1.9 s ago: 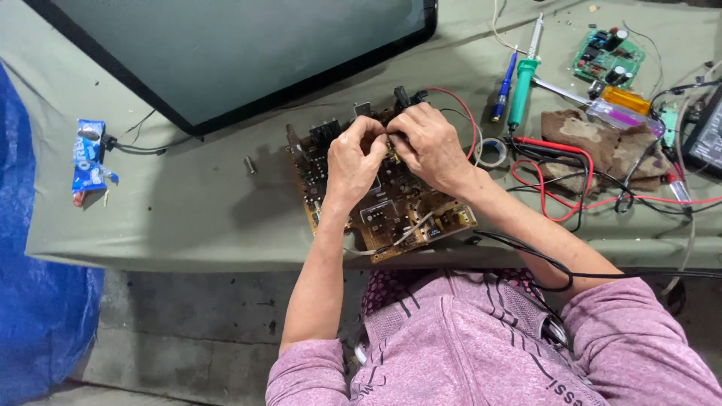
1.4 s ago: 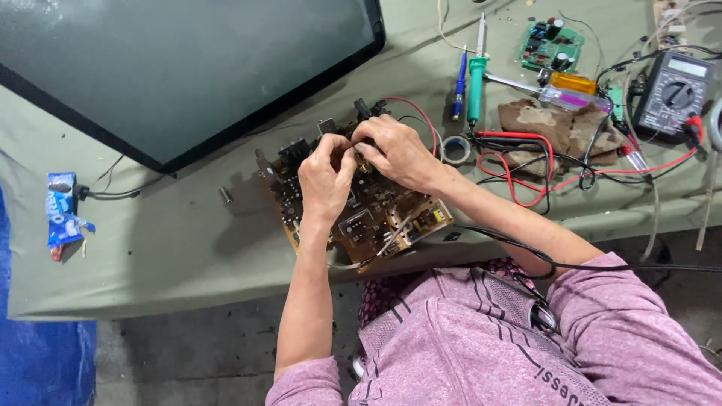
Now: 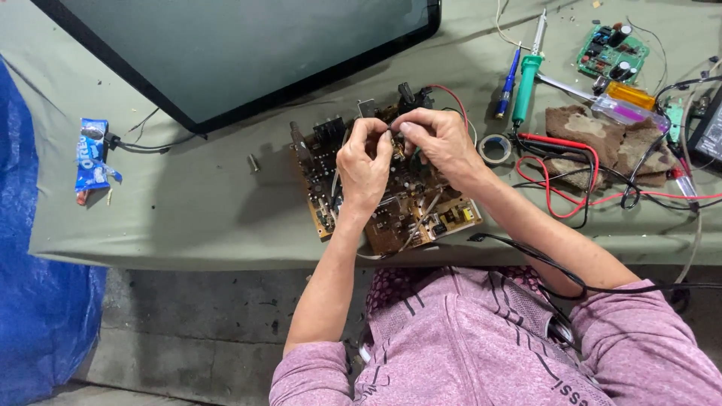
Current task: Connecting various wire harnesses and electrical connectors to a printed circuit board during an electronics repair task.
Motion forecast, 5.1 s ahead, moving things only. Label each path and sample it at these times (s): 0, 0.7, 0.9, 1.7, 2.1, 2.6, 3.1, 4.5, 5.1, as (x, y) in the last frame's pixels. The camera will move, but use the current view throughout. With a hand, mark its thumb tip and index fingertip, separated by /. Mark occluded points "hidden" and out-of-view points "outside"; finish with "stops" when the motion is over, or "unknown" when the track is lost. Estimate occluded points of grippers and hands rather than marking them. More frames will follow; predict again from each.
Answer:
left hand: (387, 135)/(386, 130) (393, 137)/(395, 132) (393, 140)/(392, 134) (396, 139)/(395, 136) (395, 139)/(396, 138) (393, 135)/(392, 133) (393, 134)/(391, 132) (373, 156)/(376, 145) (396, 151)/(398, 146)
right hand: (408, 129)/(398, 126) (399, 126)/(400, 129) (400, 128)/(400, 128) (401, 129)/(401, 133) (399, 126)/(400, 133) (400, 126)/(398, 128) (398, 118)/(396, 125) (412, 111)/(403, 122) (408, 152)/(399, 138)

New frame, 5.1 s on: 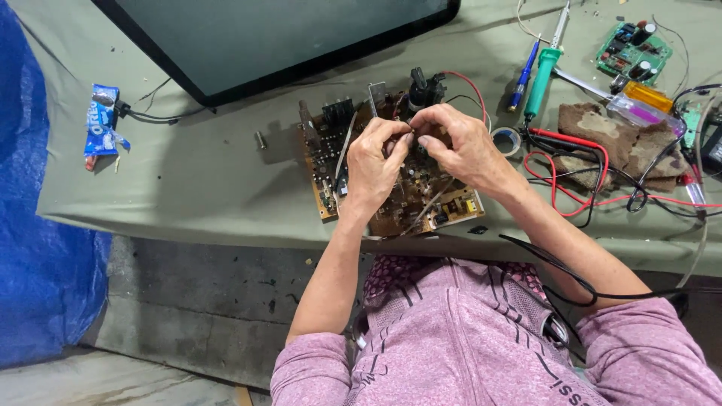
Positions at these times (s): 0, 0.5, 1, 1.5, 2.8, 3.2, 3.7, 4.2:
left hand: (410, 138)/(412, 133) (395, 133)/(402, 136) (395, 135)/(399, 135) (396, 139)/(398, 137) (398, 143)/(400, 139) (398, 138)/(401, 139) stops

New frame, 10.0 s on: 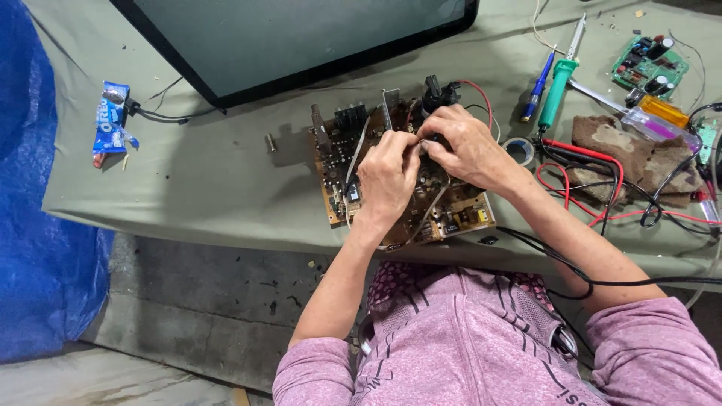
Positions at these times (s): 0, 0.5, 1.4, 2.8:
left hand: (415, 144)/(417, 145) (415, 147)/(418, 146) (416, 151)/(418, 148) (332, 158)/(320, 137)
right hand: (424, 143)/(422, 138) (429, 146)/(429, 140) (425, 141)/(427, 138) (439, 132)/(433, 129)

